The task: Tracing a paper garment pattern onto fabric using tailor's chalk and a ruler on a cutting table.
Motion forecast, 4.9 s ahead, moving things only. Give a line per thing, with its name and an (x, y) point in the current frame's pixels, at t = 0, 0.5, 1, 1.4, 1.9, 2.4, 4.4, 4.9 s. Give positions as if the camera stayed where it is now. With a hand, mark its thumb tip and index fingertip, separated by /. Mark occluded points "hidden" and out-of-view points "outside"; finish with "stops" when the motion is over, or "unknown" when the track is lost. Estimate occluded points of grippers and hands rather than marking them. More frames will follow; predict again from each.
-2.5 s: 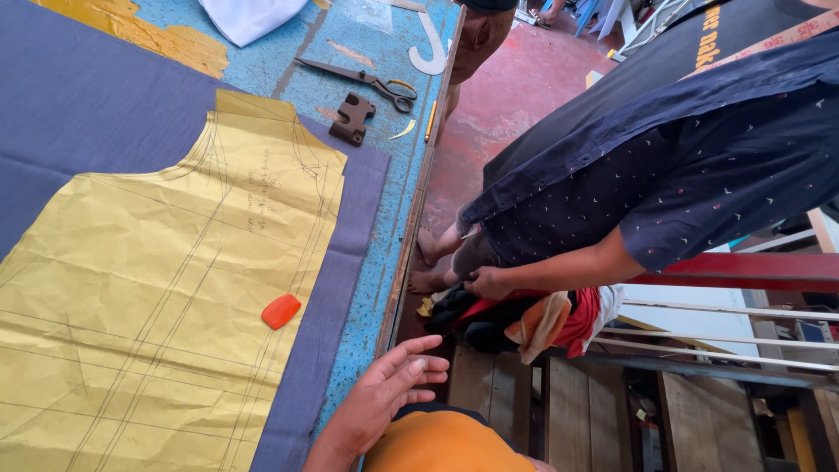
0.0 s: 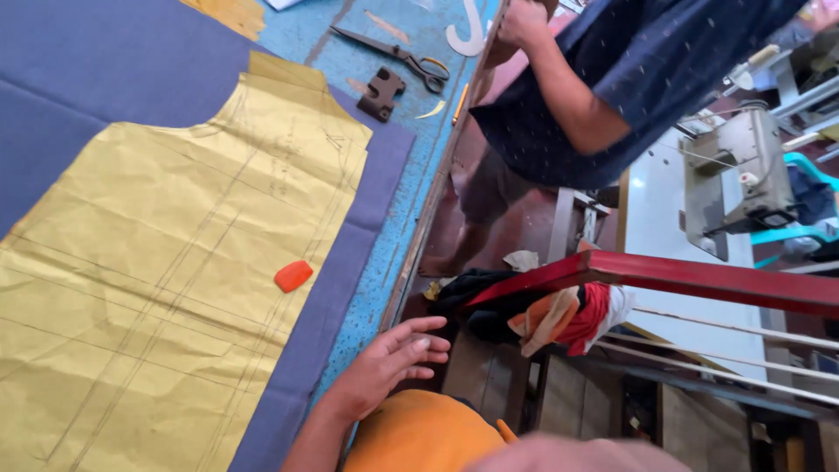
orange tailor's chalk: (294, 275) (294, 275) (294, 275) (294, 275) (359, 246) (415, 221) hidden hidden
yellow paper garment pattern: (155, 288) (155, 288) (155, 288) (155, 288) (179, 283) (183, 281) (200, 250) (200, 255)
left hand: (426, 342)/(444, 323) (422, 335)/(439, 313) (440, 339)/(448, 310) (345, 322)/(351, 311) (233, 328)/(178, 315) (227, 332)/(171, 325) (247, 310)/(189, 299) (246, 312)/(188, 301)

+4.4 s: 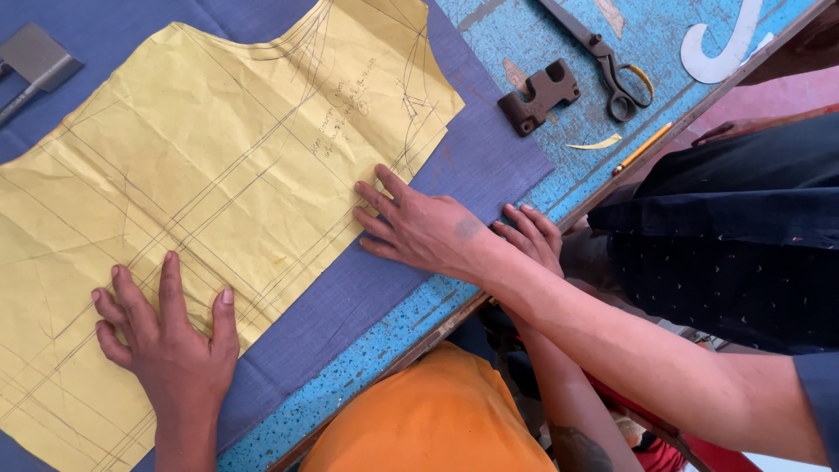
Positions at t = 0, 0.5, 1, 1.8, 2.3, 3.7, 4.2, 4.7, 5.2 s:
yellow paper garment pattern: (184, 216) (184, 222) (178, 219) (183, 216) (183, 211) (172, 200) stops
left hand: (221, 289)/(169, 259) (222, 289)/(170, 260) (219, 290)/(167, 258) (217, 292)/(165, 259) (216, 289)/(163, 256) (329, 206)/(315, 174) (376, 188)/(364, 143) stops
right hand: (422, 221)/(364, 232) (383, 193)/(346, 176) (384, 193)/(344, 178) (427, 126)/(404, 86) (410, 137)/(388, 98) (486, 191)/(472, 172) (489, 198)/(471, 177) (486, 199)/(467, 180) (492, 205)/(471, 185)

